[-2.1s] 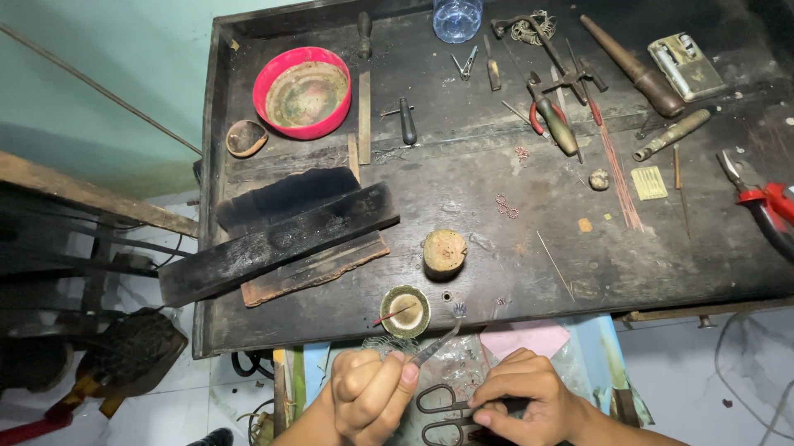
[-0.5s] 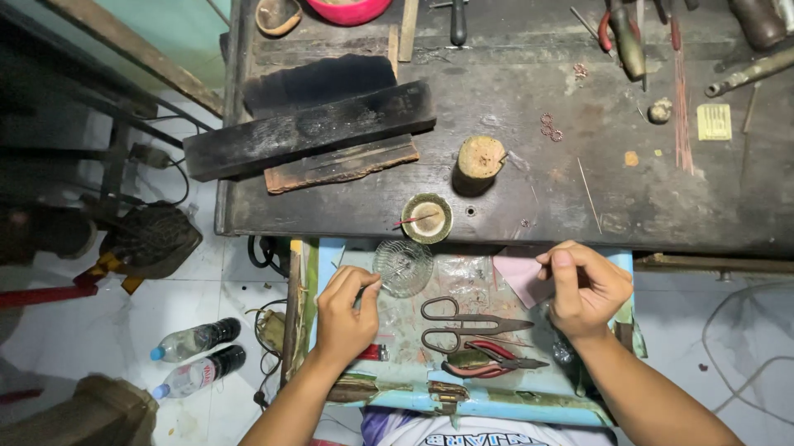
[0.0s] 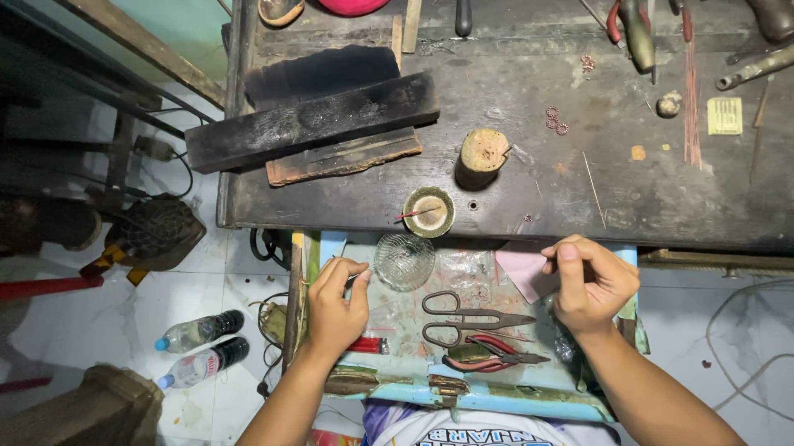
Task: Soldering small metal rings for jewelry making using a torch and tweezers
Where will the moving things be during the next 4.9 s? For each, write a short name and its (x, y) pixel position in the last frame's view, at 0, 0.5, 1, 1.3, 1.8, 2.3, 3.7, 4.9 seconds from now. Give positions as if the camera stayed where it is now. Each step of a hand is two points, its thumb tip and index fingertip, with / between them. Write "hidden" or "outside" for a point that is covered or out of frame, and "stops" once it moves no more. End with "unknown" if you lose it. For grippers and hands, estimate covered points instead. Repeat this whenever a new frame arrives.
metal tweezers: (351, 280) (412, 246) (498, 199) (494, 234) (489, 281) (485, 327) stops
dark-handled pliers: (479, 354) (479, 354) (479, 354) (479, 354) (494, 345) (490, 371) (462, 264) (457, 290)
short wire piece: (536, 254) (540, 249) (562, 232) hidden hidden hidden (505, 228) (477, 264)
left hand: (365, 270)/(367, 271) (375, 274)/(379, 275) (480, 206)/(488, 206) (490, 318)/(486, 320) (494, 331)/(503, 320) (502, 341)/(528, 384) (484, 272)/(491, 227) (463, 278)/(467, 252)
right hand: (563, 239)/(550, 263) (570, 245)/(549, 257) (594, 231)/(566, 237) (572, 211)/(579, 201) (562, 218)/(554, 182) (534, 246)/(553, 194) (523, 238)/(562, 225) (487, 282)/(523, 268)

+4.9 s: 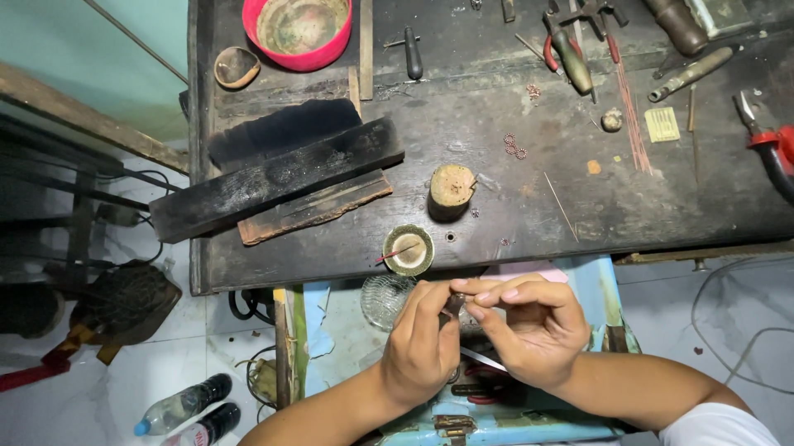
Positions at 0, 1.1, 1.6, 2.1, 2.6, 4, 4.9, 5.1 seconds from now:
dark-handled pliers: (447, 322) (449, 324) (451, 330) (451, 330) (451, 332) (446, 364) stops
short wire piece: (462, 297) (457, 308) (459, 316) (458, 318) (458, 323) (459, 367) stops
left hand: (451, 313)/(450, 287) (442, 315)/(454, 292) (443, 316)/(455, 298) (446, 319)/(457, 300) (450, 322)/(456, 303) (461, 348)/(446, 355) (461, 357)/(444, 357) (460, 358)/(446, 359)
right hand: (474, 314)/(507, 297) (466, 314)/(468, 309) (467, 326)/(469, 318) (468, 328)/(468, 320) (469, 332)/(469, 324) (471, 373)/(469, 362) (466, 376)/(466, 366) (467, 381)/(467, 369)

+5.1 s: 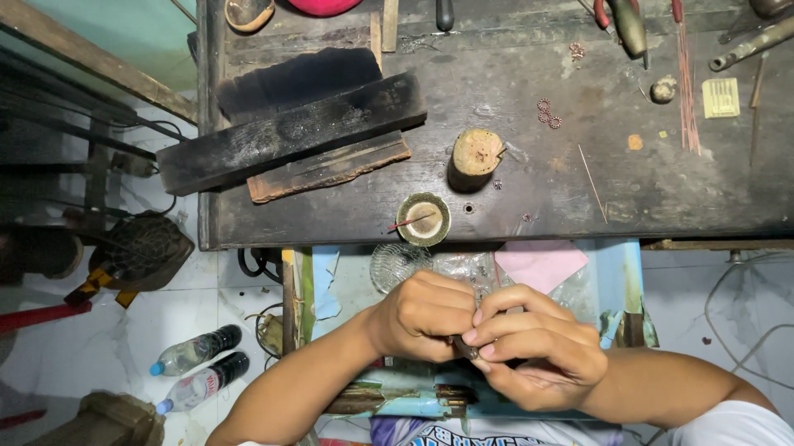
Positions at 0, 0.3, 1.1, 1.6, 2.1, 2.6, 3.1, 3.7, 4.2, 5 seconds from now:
dark-handled pliers: (460, 344) (460, 345) (467, 297) (462, 297) (465, 294) (502, 339) (493, 331) stops
small metal ring piece: (527, 218) (527, 218) (527, 218) (527, 218) (527, 218) (527, 218) (527, 218) (527, 218) (491, 242) (482, 274)
short wire piece: (474, 352) (474, 354) (481, 286) (473, 285) (478, 282) hidden hidden hidden (465, 256) (474, 276)
left hand: (478, 338)/(461, 336) (478, 339)/(460, 338) (486, 307)/(495, 310) (479, 303)/(489, 303) (481, 300)/(488, 311) (509, 324)/(527, 312) (456, 286)/(471, 274) (452, 262)/(458, 261) (458, 260)/(462, 257) (465, 280)/(470, 274)
right hand: (484, 363)/(485, 350) (483, 363)/(484, 351) (500, 293)/(497, 287) (484, 295)/(493, 279) (495, 289)/(498, 284) (534, 226)/(526, 221) (492, 293)/(499, 242) (529, 242)/(529, 214) (496, 243)/(492, 239) (482, 281)/(485, 270)

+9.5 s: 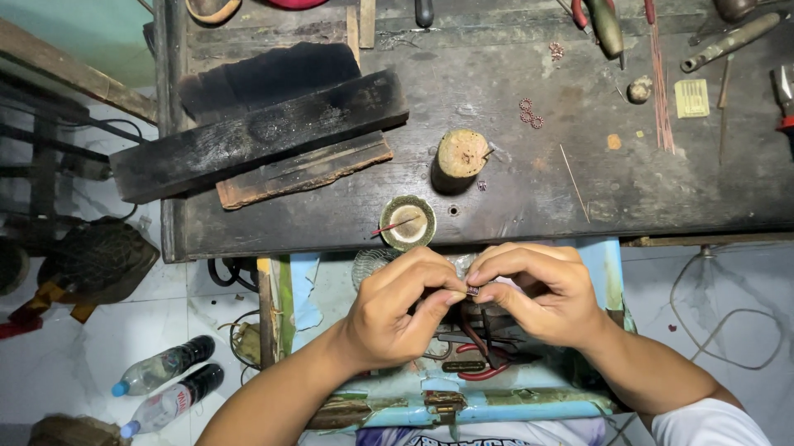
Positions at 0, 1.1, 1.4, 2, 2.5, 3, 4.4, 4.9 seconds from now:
dark-handled pliers: (479, 336) (479, 336) (479, 336) (479, 336) (479, 336) (493, 347) (464, 296) (466, 297)
small metal ring piece: (473, 291) (471, 290) (469, 289) (467, 287) (520, 254) (545, 235) (483, 278) (483, 278)
short wire piece: (466, 294) (465, 292) (465, 290) (465, 287) (511, 250) (533, 230) (480, 277) (480, 279)
left hand: (453, 293)/(460, 286) (451, 292)/(457, 283) (452, 292)/(455, 283) (452, 289)/(455, 282) (508, 354)/(494, 336) (487, 351)/(489, 346) (465, 310)/(467, 270) (465, 311)/(467, 267)
right hand: (480, 288)/(479, 285) (477, 292)/(477, 282) (475, 293)/(475, 281) (475, 287)/(475, 279) (522, 263)/(525, 254) (542, 240)/(544, 229) (493, 284)/(499, 279) (492, 286)/(497, 280)

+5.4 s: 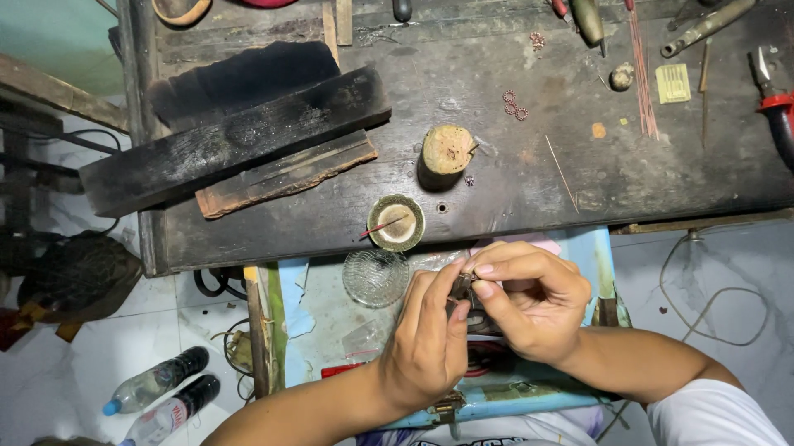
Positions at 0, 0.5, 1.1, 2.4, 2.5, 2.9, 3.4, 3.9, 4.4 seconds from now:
dark-handled pliers: (458, 295) (463, 297) (465, 299) (420, 283) (423, 287) (453, 319) (468, 348) (453, 358) (455, 364)
small metal ring piece: (473, 276) (471, 279) (471, 280) (462, 217) stops
short wire piece: (469, 276) (468, 279) (468, 279) (434, 251) (438, 255) (472, 303) (472, 341) (466, 356) (467, 362)
left hand: (458, 309)/(458, 262) (461, 308)/(458, 263) (462, 308)/(458, 265) (430, 268)/(422, 264) (434, 270)/(425, 272) (458, 300)/(451, 299) (479, 336)/(467, 329) (459, 339)/(462, 342) (468, 354)/(456, 351)
right hand: (479, 283)/(483, 277) (478, 284)/(483, 278) (478, 285)/(483, 279) (464, 227)/(463, 214) (465, 232)/(462, 212) (469, 314)/(477, 289) (481, 345)/(484, 325) (470, 361)/(478, 344) (467, 369)/(475, 351)

